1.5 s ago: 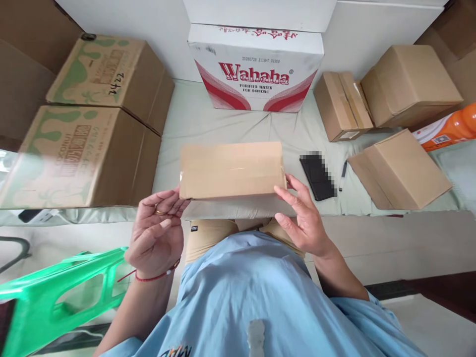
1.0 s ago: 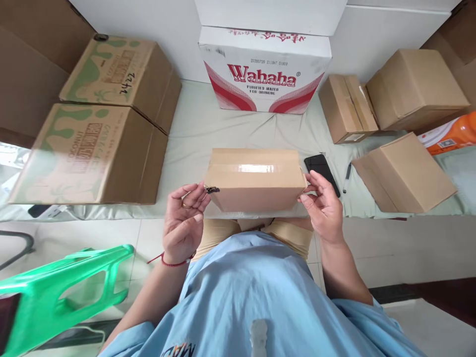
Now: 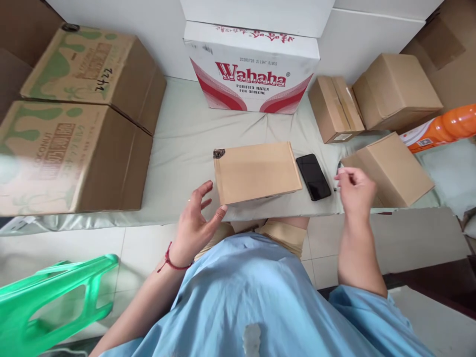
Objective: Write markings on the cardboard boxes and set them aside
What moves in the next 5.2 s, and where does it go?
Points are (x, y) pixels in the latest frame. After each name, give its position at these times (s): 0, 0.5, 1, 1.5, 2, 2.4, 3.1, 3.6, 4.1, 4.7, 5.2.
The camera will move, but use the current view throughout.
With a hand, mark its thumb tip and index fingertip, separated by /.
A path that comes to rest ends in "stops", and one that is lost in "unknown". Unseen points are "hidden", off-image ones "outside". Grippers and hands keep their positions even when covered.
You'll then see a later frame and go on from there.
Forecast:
black and clear pen: (338, 171) (337, 169) (359, 138) (229, 129) (224, 137) (224, 135) (231, 133) (231, 134) (227, 140) (343, 143) (343, 186)
left hand: (226, 205)/(214, 183) (247, 203)/(255, 186) (248, 201)/(255, 183) (250, 200)/(252, 184) (237, 189)/(241, 168) (237, 187)/(241, 168) stops
right hand: (339, 170)/(335, 170) (336, 177)/(342, 166) (346, 140)/(349, 136) (218, 135)/(225, 141) (219, 146)/(222, 152) (225, 142)/(228, 150) (228, 138)/(231, 145) (228, 140)/(230, 147) (220, 147)/(222, 153) (329, 132)/(326, 132) (345, 196)/(339, 179)

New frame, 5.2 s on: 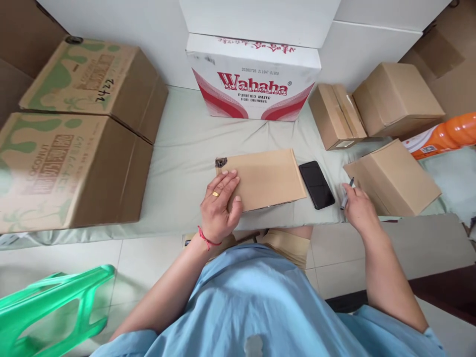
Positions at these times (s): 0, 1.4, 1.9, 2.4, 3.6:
black smartphone: (316, 184) (313, 184) (228, 191) (226, 197) (312, 184)
left hand: (236, 197)/(242, 178) (218, 216)/(212, 195) (225, 218)/(227, 204) (231, 218)/(231, 204) (211, 196)/(224, 193)
right hand: (350, 204)/(342, 185) (299, 202)/(320, 182) (216, 218)/(248, 183) (214, 223)/(248, 185) (304, 188)/(298, 177)

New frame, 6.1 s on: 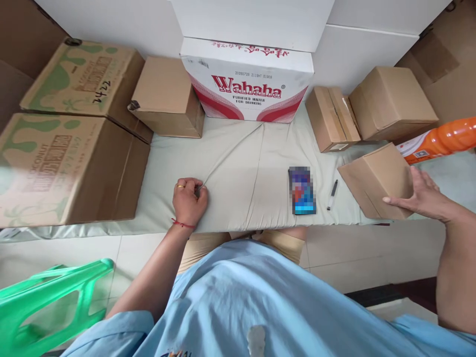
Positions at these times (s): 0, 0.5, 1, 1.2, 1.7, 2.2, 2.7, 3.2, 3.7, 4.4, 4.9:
small cardboard box with a torn black corner: (377, 181) (382, 188) (313, 210) (250, 229) (234, 211) (220, 201) (218, 191) (212, 184) (239, 211) (237, 184) (242, 179)
left hand: (203, 188)/(202, 187) (204, 188)/(204, 187) (200, 195)/(206, 188) (176, 210)/(198, 195) (151, 215)/(165, 209) (176, 220)/(175, 205) (177, 198)/(174, 189) (159, 193)/(156, 187) (160, 187)/(182, 195) (200, 223)/(206, 213) (202, 226)/(207, 206)

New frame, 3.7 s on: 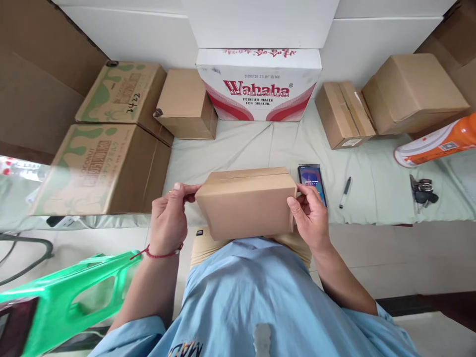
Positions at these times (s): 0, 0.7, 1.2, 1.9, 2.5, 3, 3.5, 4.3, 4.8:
small cardboard box with a torn black corner: (248, 202) (251, 180) (258, 175) (240, 180) (231, 176) (251, 189) (241, 200) (276, 211) (277, 211)
black and clear pen: (345, 191) (345, 191) (345, 191) (345, 191) (345, 191) (345, 191) (345, 191) (344, 185) (384, 158)
left hand: (179, 182)/(198, 190) (214, 217)/(219, 208) (216, 220)/(220, 201) (207, 212)/(204, 205) (187, 213)/(183, 195) (222, 235)/(222, 215) (245, 252)/(251, 227) (276, 255)/(293, 239) (278, 256)/(292, 236)
right hand: (289, 198)/(289, 185) (284, 205)/(285, 190) (290, 205)/(291, 191) (285, 216)/(285, 189) (277, 218)/(282, 182) (289, 204)/(296, 176) (282, 201)/(277, 189) (342, 188)/(343, 179) (381, 158)/(367, 160)

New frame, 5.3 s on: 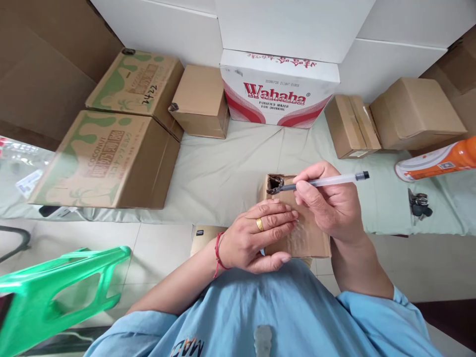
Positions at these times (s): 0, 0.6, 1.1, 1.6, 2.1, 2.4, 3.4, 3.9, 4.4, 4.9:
small cardboard box with a torn black corner: (296, 216) (296, 216) (297, 216) (296, 215) (296, 216) (297, 216) (293, 181) (293, 139) (298, 137) (301, 139)
black and clear pen: (321, 182) (309, 185) (315, 184) (320, 180) (321, 181) (333, 190) (345, 193) (356, 177) (355, 191) (355, 189)
left hand: (290, 261)/(302, 229) (284, 248)/(302, 229) (284, 247)/(303, 227) (283, 248)/(300, 228) (284, 248)/(302, 228) (288, 266)/(296, 224) (271, 205)/(275, 171) (279, 158)/(268, 149) (284, 159)/(269, 156) (295, 164)/(277, 161)
right hand: (294, 183)/(293, 189) (285, 188)/(286, 193) (293, 185)/(293, 193) (297, 178)/(294, 182) (299, 179)/(298, 186) (308, 183)/(306, 189) (316, 196)/(326, 191) (337, 182)/(340, 172) (338, 200)/(353, 188) (308, 204)/(327, 195)

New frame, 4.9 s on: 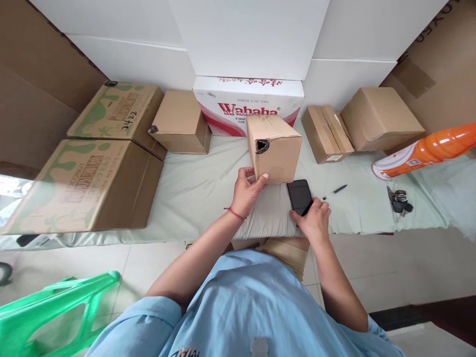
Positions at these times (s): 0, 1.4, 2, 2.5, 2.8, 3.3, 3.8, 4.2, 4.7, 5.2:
small cardboard box with a torn black corner: (274, 149) (277, 133) (273, 148) (277, 150) (216, 192) (185, 190) (169, 171) (163, 169) stops
black smartphone: (300, 197) (277, 179) (306, 206) (298, 207) stops
left hand: (269, 173)/(255, 172) (265, 171)/(253, 169) (260, 173)/(251, 165) (261, 184)/(259, 172) (243, 222)/(251, 207) (221, 228)/(223, 205) (169, 201)/(182, 185) (183, 224)/(187, 215) (216, 216)/(224, 216) (218, 207)/(211, 189)
right hand: (293, 210)/(311, 200) (261, 196)/(299, 174) (298, 218)/(316, 205) (280, 180)/(290, 157) (268, 175)/(263, 168) (238, 200)/(238, 196) (272, 207)/(271, 210) (323, 186)/(327, 183) (414, 114)/(369, 128) (400, 128)/(370, 130)

